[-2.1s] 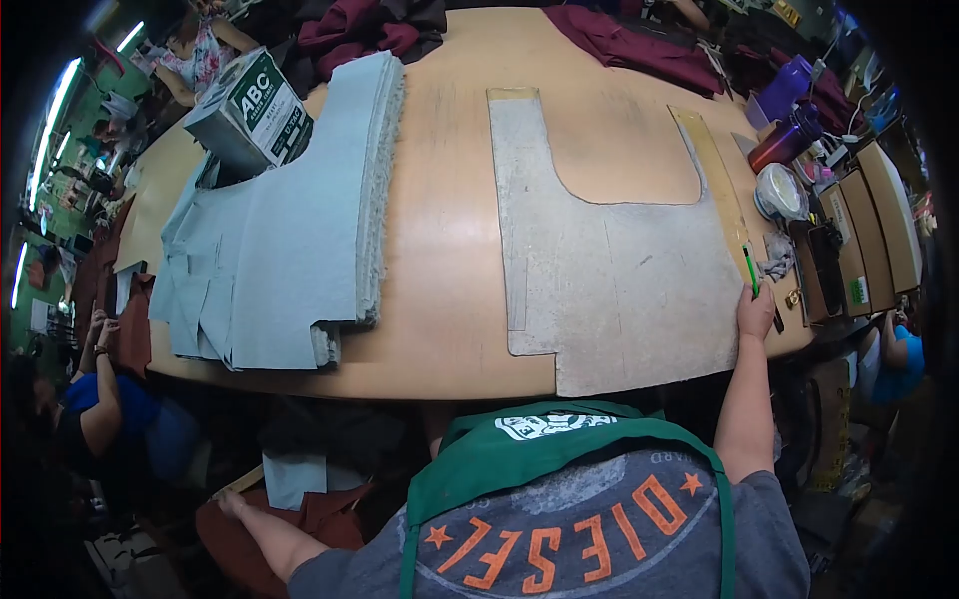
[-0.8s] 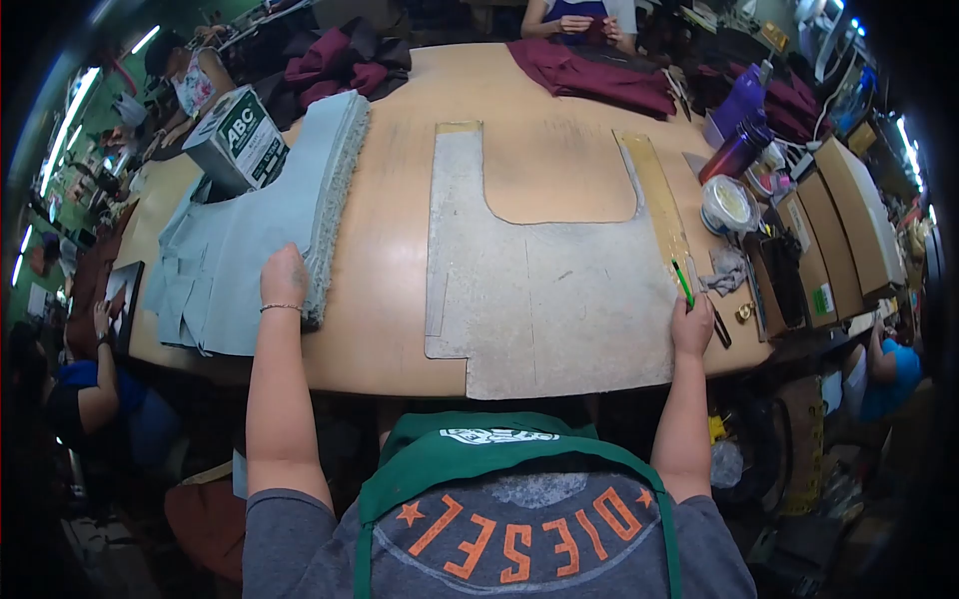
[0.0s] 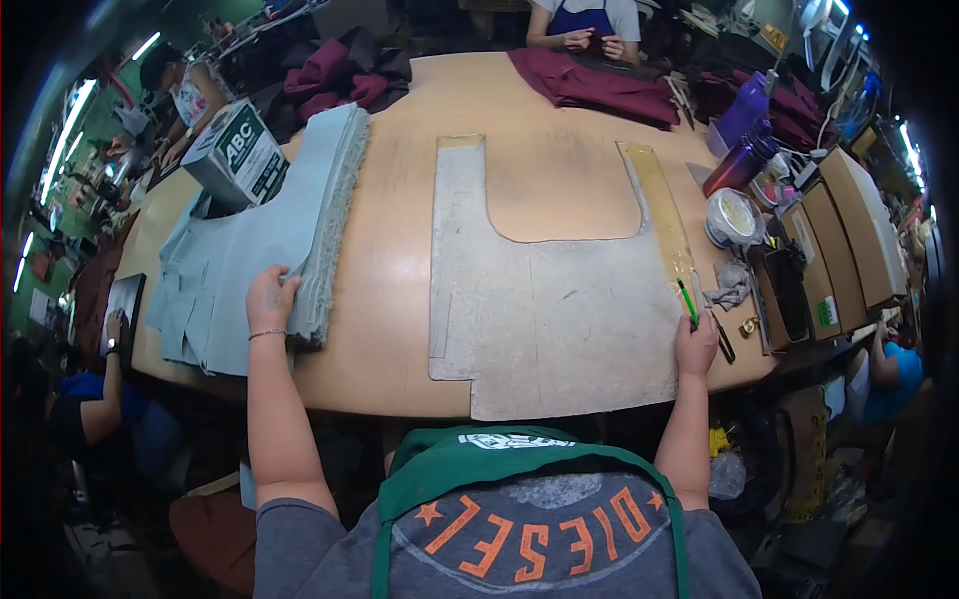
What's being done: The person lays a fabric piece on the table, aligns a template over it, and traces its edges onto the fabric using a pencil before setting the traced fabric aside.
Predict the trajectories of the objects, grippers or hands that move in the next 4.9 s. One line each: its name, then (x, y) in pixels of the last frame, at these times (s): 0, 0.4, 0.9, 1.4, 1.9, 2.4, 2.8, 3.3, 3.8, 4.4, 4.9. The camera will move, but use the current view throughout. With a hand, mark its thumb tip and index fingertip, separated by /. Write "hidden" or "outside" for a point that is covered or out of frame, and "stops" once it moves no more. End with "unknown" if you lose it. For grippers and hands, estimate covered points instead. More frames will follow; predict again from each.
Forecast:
U-shaped cardboard template: (557, 311) (562, 313) (563, 313) (663, 239) stops
green pencil: (688, 302) (688, 300) (686, 303) (557, 292) (634, 295) (694, 297) (693, 298) (696, 337) (676, 347) (663, 383) (677, 395)
light blue U-shaped fabric piece: (252, 252) (232, 256) (241, 252) (431, 317) (522, 314) (596, 304) (588, 308) (579, 315) (584, 312) (541, 332) (535, 336)
light blue U-shaped fabric piece: hidden hidden hidden (322, 301) (386, 252) (421, 278) (193, 224) (250, 257) stops
left hand: (299, 277)/(287, 278) (291, 270)/(274, 286) (291, 263)/(278, 273) (535, 387)/(531, 373) (430, 323)/(388, 288) (382, 275)/(374, 264) (130, 266)/(133, 282) (186, 314)/(168, 311) (574, 292)/(574, 260) (395, 316)/(391, 308) (414, 339)/(392, 331)
right hand: (688, 318)/(695, 321) (686, 316)/(694, 322) (686, 314)/(694, 317) (535, 316)/(548, 313) (618, 314)/(629, 314) (693, 311)/(701, 308) (692, 314)/(700, 311) (683, 342)/(703, 344) (676, 361)/(683, 361) (671, 393)/(675, 391) (660, 401)/(677, 401)

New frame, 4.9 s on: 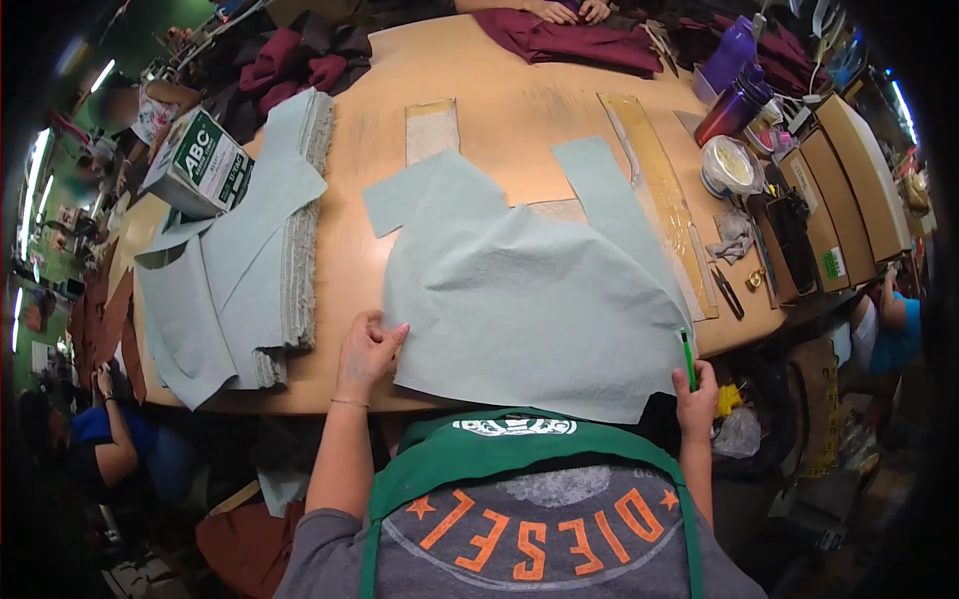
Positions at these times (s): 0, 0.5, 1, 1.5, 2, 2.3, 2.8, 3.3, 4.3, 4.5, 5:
U-shaped cardboard template: (659, 195) (659, 195) (659, 195) (659, 195) (659, 195) (659, 195) (659, 195) (659, 195) (659, 195) (659, 195) (667, 265)
green pencil: (688, 359) (737, 294) (690, 335) (743, 75) (687, 203) (665, 238) (621, 244) (579, 156) (544, 113) (563, 149) (700, 242)
light blue U-shaped fabric piece: (532, 307) (545, 307) (534, 308) (496, 86) (504, 209) (515, 249) (503, 270) (499, 264) (492, 280) (495, 258) (495, 260)
left hand: (404, 329)/(381, 321) (403, 311)/(390, 316) (403, 314)/(397, 322) (286, 76)/(313, 65) (342, 221)/(362, 216) (389, 285)/(365, 258) (441, 306)/(415, 262) (473, 304)/(453, 263) unknown
right hand: (670, 367)/(688, 365) (716, 306)/(712, 305) (688, 351)/(690, 343) (697, 90)/(693, 76) (659, 223)/(662, 211) (651, 264)/(660, 252) (641, 264)/(641, 249) (606, 170)/(600, 159) (573, 119)/(563, 110) (595, 159)/(586, 150) (692, 258)/(709, 259)

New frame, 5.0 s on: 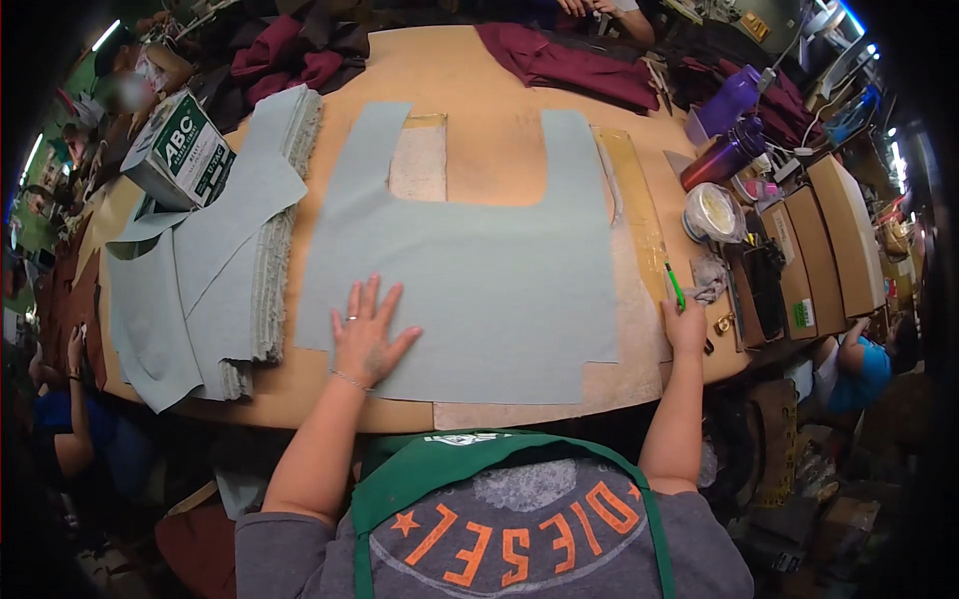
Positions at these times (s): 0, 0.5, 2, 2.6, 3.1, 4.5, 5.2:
U-shaped cardboard template: (640, 307) (655, 320) (768, 263) (743, 294) (556, 299) (491, 288) (481, 280)
green pencil: (674, 286) (715, 267) (819, 435) (830, 493) (725, 356) (616, 263) (629, 268)
light blue U-shaped fabric piece: (472, 292) (463, 299) (478, 309) (490, 281) (480, 197) stops
left hand: (416, 333)/(396, 288) (406, 350)/(379, 296) (510, 391)/(507, 333) (514, 305)/(500, 258) (361, 263)/(362, 247) (360, 273)/(325, 241) (356, 277)/(322, 240)
right hand: (665, 302)/(681, 302) (697, 287)/(695, 276) (805, 391)/(823, 386) (816, 462)/(832, 446) (704, 349)/(719, 330) (613, 276)/(632, 270) (622, 289)/(632, 276)

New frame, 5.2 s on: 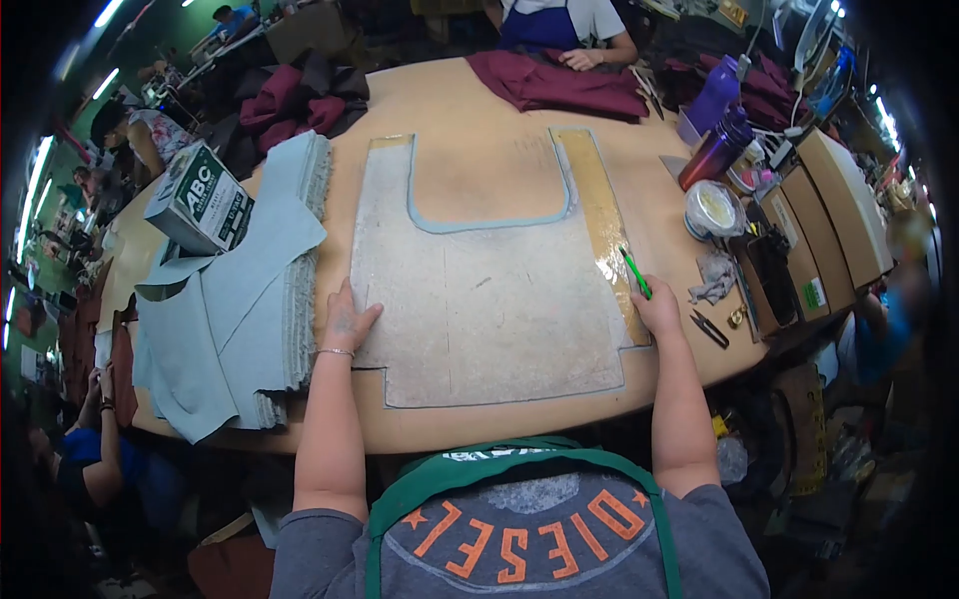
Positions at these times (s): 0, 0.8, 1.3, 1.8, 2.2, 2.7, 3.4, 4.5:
green pencil: (637, 274) (633, 275) (638, 274) (642, 271) (639, 274) (641, 275) (640, 273) (666, 332)
left hand: (379, 308)/(344, 276) (377, 310)/(344, 278) (375, 314)/(348, 281) (372, 312)/(351, 283) (370, 309)/(345, 281) (378, 313)/(355, 283) (382, 320)/(349, 291) (443, 331)/(428, 295)
right hand: (632, 296)/(640, 281) (628, 299)/(638, 277) (626, 299)/(640, 280) (634, 299)/(641, 291) (630, 303)/(640, 291) (631, 301)/(644, 291) (635, 298)/(643, 287) (643, 331)/(638, 334)

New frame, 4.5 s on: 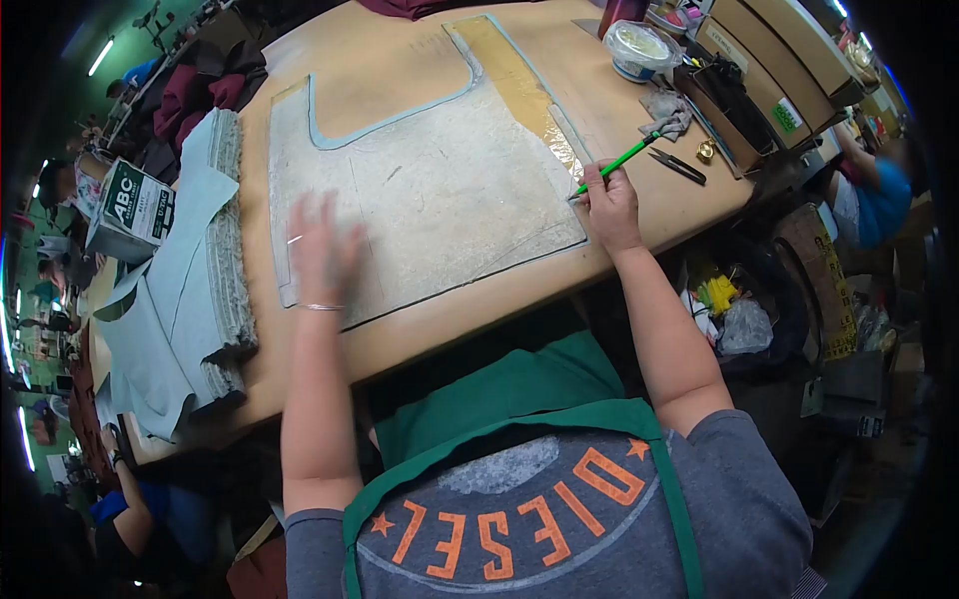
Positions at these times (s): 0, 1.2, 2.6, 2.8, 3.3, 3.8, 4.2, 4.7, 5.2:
U-shaped cardboard template: (420, 198) (420, 198) (420, 198) (420, 198) (420, 198) (420, 198) (401, 204) stops
green pencil: (617, 162) (647, 201) (645, 172) (577, 211) (304, 248) (344, 210) (342, 343) (338, 346) (343, 351)
left hand: (359, 230)/(330, 195) (555, 233)/(555, 197) (542, 224)/(544, 192) (378, 227)/(378, 201) (296, 287)/(272, 262) (267, 300)/(259, 281) (275, 326)/(271, 302) (276, 322)/(273, 302) (279, 318)/(274, 299)
right hand: (588, 166)/(586, 175) (607, 203)/(606, 207) (617, 173)/(614, 176) (538, 216)/(535, 218) (294, 282)/(305, 273) (340, 252)/(341, 250) (361, 328)/(348, 316) (354, 324)/(350, 318) (359, 330)/(352, 325)

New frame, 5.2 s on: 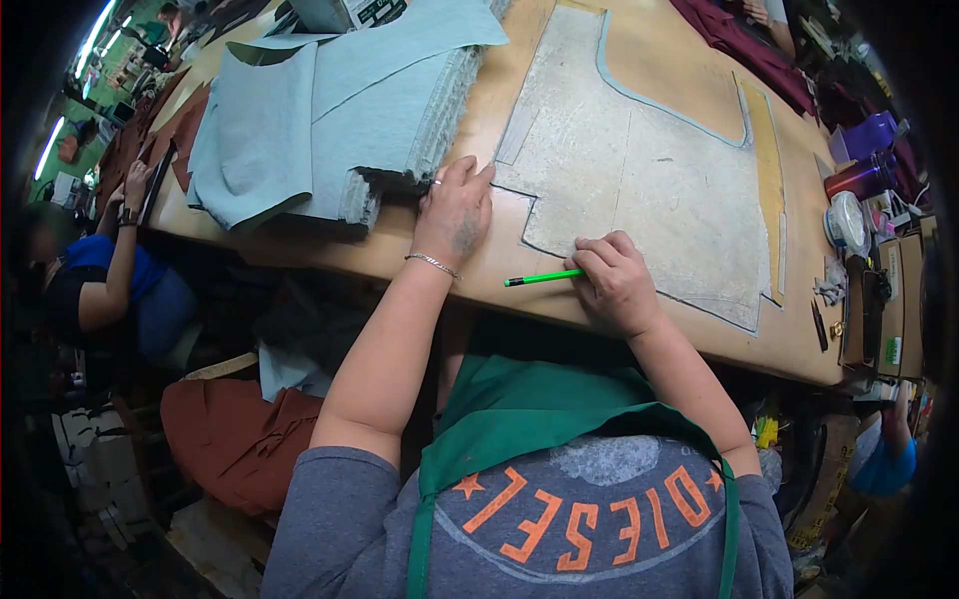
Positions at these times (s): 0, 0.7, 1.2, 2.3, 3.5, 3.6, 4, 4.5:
green pencil: (545, 277) (601, 157) (567, 155) (545, 177) (646, 264) (647, 260) (767, 318) (744, 316)
left hand: (482, 193)/(490, 171) (534, 247)/(508, 182) (531, 248)/(507, 180) (527, 247)/(508, 181) (621, 226)/(625, 178) (631, 238)/(629, 179) (632, 258)/(631, 182) (633, 259)/(632, 182)
right hand: (576, 270)/(579, 262) (572, 165)/(564, 177) (536, 183)/(545, 176) (523, 203)/(531, 191) (611, 265)/(616, 263) (609, 265)/(615, 263) (741, 310)/(744, 313) (718, 308)/(724, 308)

